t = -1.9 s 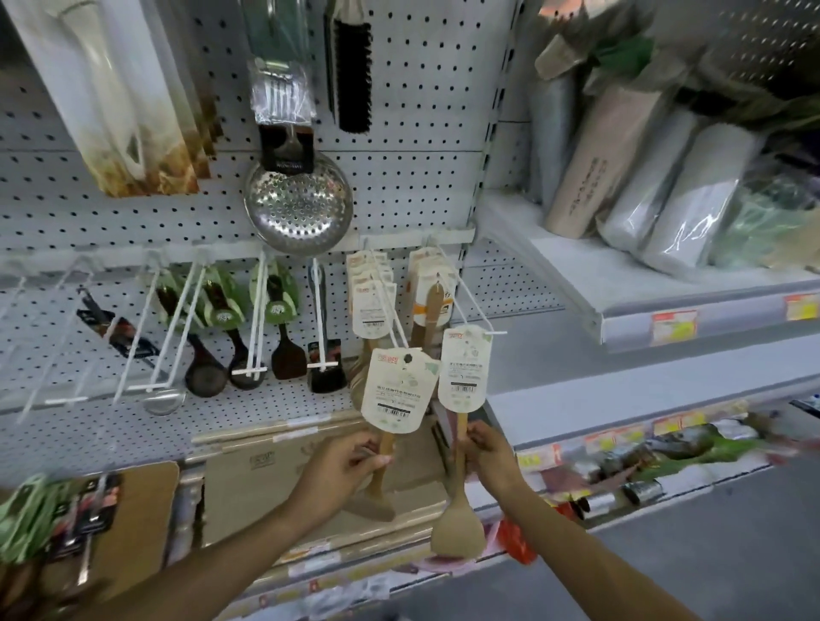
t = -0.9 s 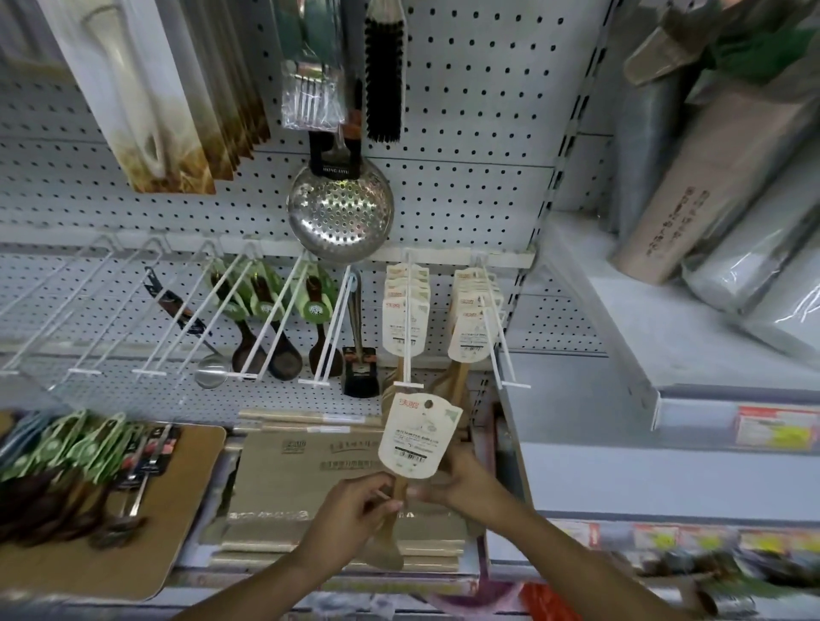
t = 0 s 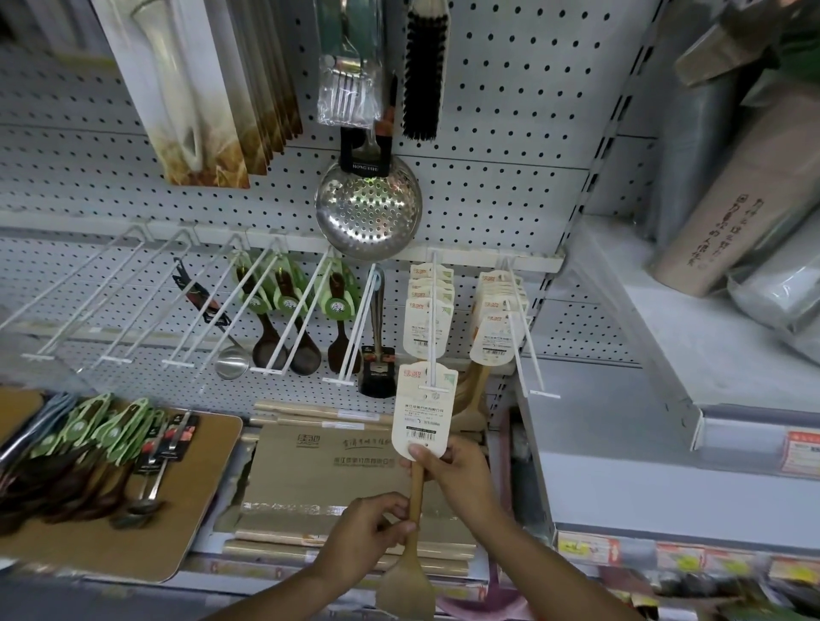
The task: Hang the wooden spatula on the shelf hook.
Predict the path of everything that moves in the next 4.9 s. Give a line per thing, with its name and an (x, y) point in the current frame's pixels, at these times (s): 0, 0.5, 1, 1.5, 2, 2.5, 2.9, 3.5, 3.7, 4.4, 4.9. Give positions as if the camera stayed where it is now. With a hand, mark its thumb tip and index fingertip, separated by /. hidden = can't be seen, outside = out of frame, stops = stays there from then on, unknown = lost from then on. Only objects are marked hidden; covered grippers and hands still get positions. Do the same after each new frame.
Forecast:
wooden spatula with white label: (418, 480) (414, 431) (419, 382) stops
left hand: (412, 525)/(418, 519) (406, 462)/(415, 457) (391, 437)/(392, 407) (207, 455)/(219, 427) outside outside outside outside outside outside outside
right hand: (411, 447)/(410, 437) (415, 391)/(413, 380) (410, 409)/(418, 399) (273, 441)/(260, 414) outside outside outside outside outside outside outside

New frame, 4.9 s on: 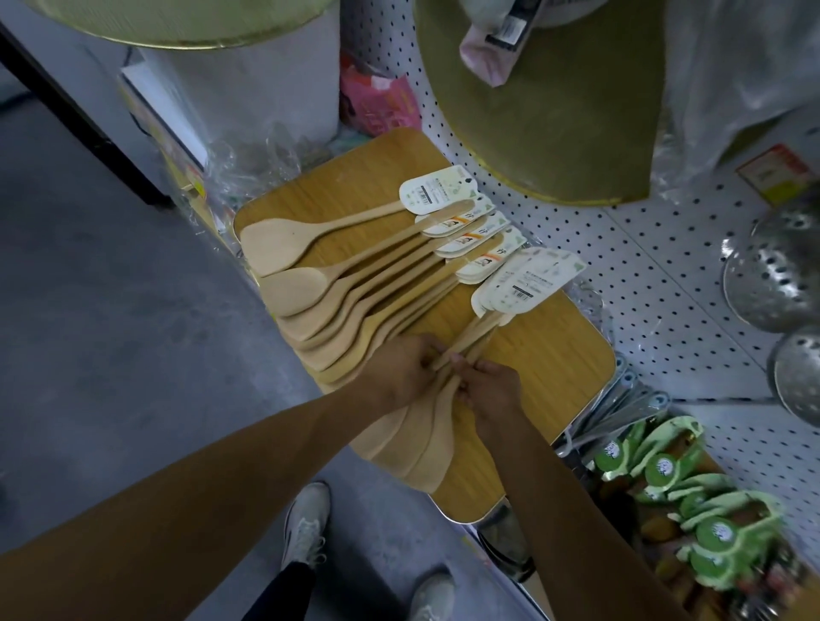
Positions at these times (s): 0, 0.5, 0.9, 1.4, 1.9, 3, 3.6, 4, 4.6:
wooden spatula with white label: (455, 350) (462, 355) (520, 444) outside hidden hidden hidden hidden hidden
wooden spatula with white label: (466, 362) (515, 392) (568, 468) outside outside hidden hidden hidden hidden
left hand: (429, 368)/(443, 346) (460, 367)/(454, 374) (497, 509)/(498, 508) outside unknown
right hand: (450, 359)/(449, 365) (503, 392)/(509, 420) (558, 502)/(557, 538) outside unknown

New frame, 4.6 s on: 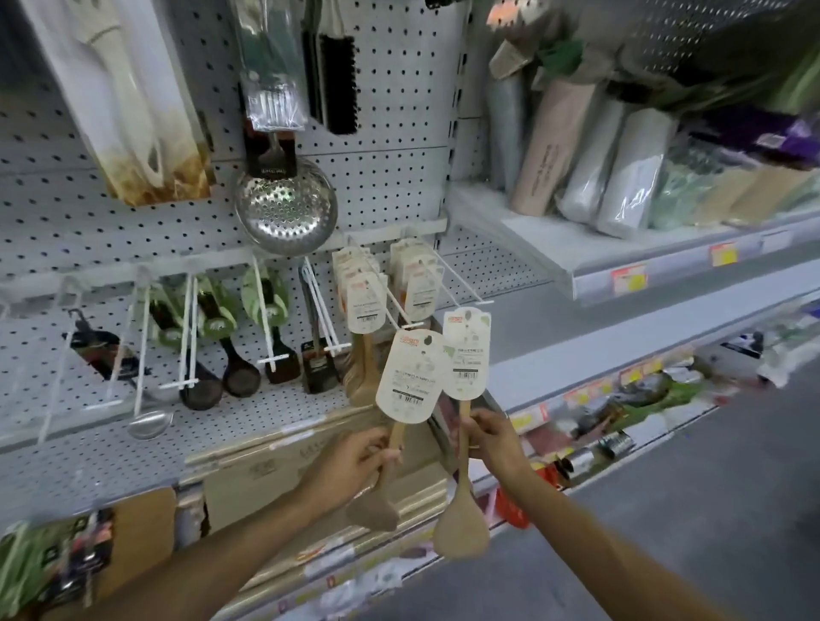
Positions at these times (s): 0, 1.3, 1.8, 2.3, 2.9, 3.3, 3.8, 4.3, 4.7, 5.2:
wooden spatula with white label: (396, 435) (388, 456) (391, 451) (389, 450) (373, 406) (368, 356) (368, 356) (368, 356) hidden hidden
wooden spatula with white label: (464, 429) (419, 339) stops
left hand: (398, 451)/(405, 453) (414, 448)/(418, 451) (422, 446)/(420, 444) (413, 460)/(413, 461) (388, 425)/(392, 416) (336, 418)/(336, 391) (145, 533)/(137, 497) outside unknown
right hand: (460, 420)/(461, 435) (424, 439)/(410, 402) (408, 402)/(399, 393) (398, 391)/(392, 382) (375, 349)/(374, 338) (367, 394)/(356, 379) (196, 494)/(174, 473) outside outside outside

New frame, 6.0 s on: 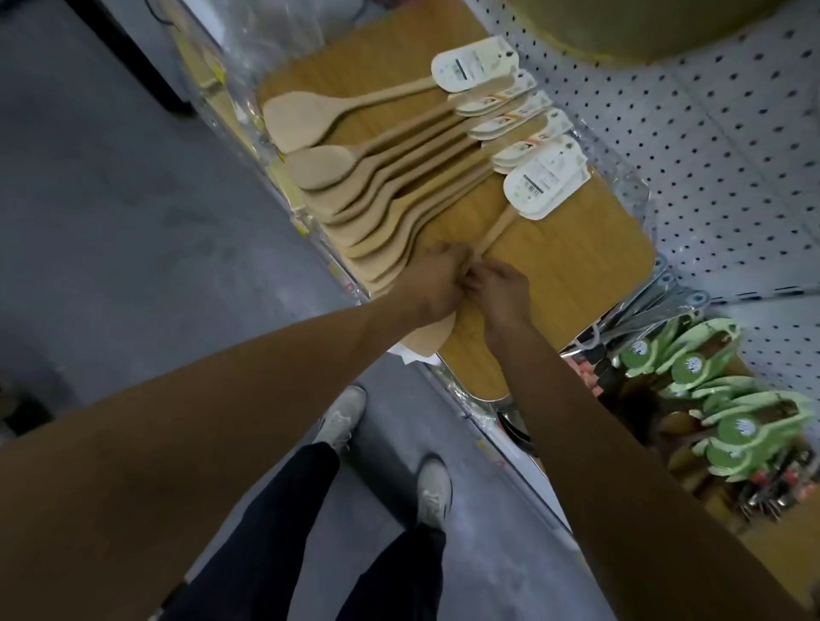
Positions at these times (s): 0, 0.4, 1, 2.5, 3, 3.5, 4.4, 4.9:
wooden spatula with white label: (483, 246) (492, 300) (649, 448) outside outside outside outside outside
wooden spatula with white label: (487, 250) (506, 305) (818, 585) hidden hidden hidden outside outside
left hand: (463, 276)/(465, 264) (477, 313)/(492, 308) (693, 568)/(711, 531) unknown
right hand: (467, 269)/(463, 274) (485, 339)/(486, 323) (760, 572)/(770, 585) unknown

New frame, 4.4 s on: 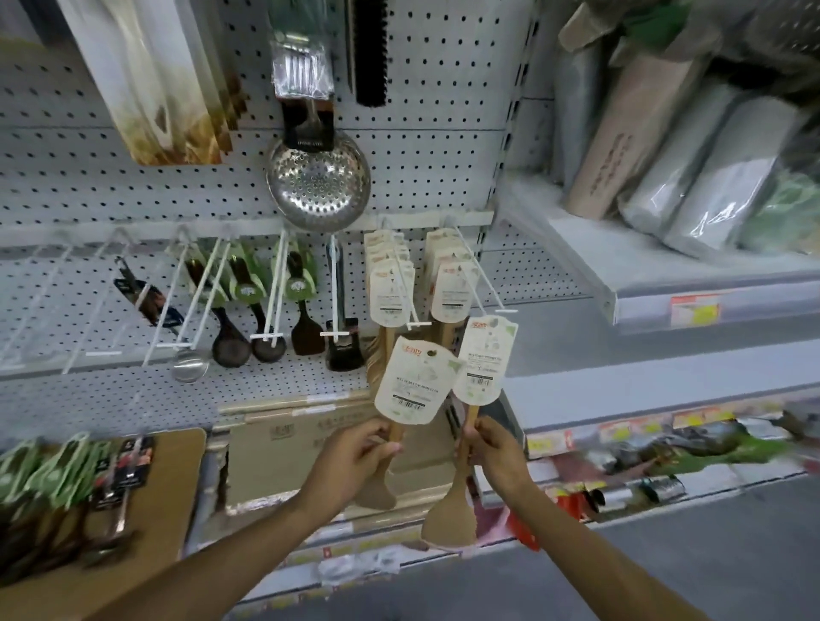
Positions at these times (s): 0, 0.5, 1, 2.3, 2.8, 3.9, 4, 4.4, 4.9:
wooden spatula with white label: (395, 433) (408, 426) (414, 424) (404, 443) (398, 398) (386, 344) stops
wooden spatula with white label: (469, 429) (458, 404) (452, 369) (445, 338) stops
left hand: (398, 446)/(404, 440) (418, 432)/(422, 430) (427, 422)/(427, 427) (416, 465)/(419, 459) (406, 420)/(408, 418) (127, 480)/(128, 442) (30, 527)/(29, 481) outside outside
right hand: (465, 427)/(467, 443) (461, 407)/(458, 410) (459, 374)/(452, 375) (406, 412)/(401, 404) (397, 368)/(393, 360) (190, 452)/(177, 424) (102, 489)/(93, 454) outside outside

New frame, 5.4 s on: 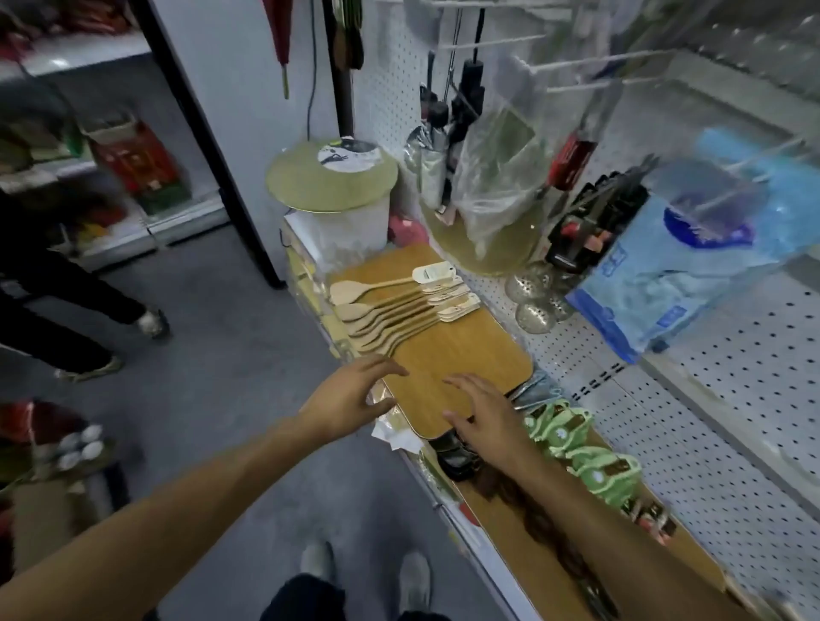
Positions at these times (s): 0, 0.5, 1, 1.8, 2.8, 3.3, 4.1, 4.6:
wooden spatula with orange-striped label: hidden (402, 311) (408, 321) (420, 369) outside outside hidden hidden
wooden spatula with white label: hidden (403, 315) (410, 329) (435, 382) outside outside hidden hidden
left hand: (398, 399)/(404, 372) (386, 327)/(395, 307) (404, 328)/(410, 325) (411, 383)/(422, 370) outside outside unknown
right hand: (443, 410)/(443, 379) (403, 342)/(410, 334) (412, 335)/(405, 332) (438, 386)/(427, 390) outside outside unknown

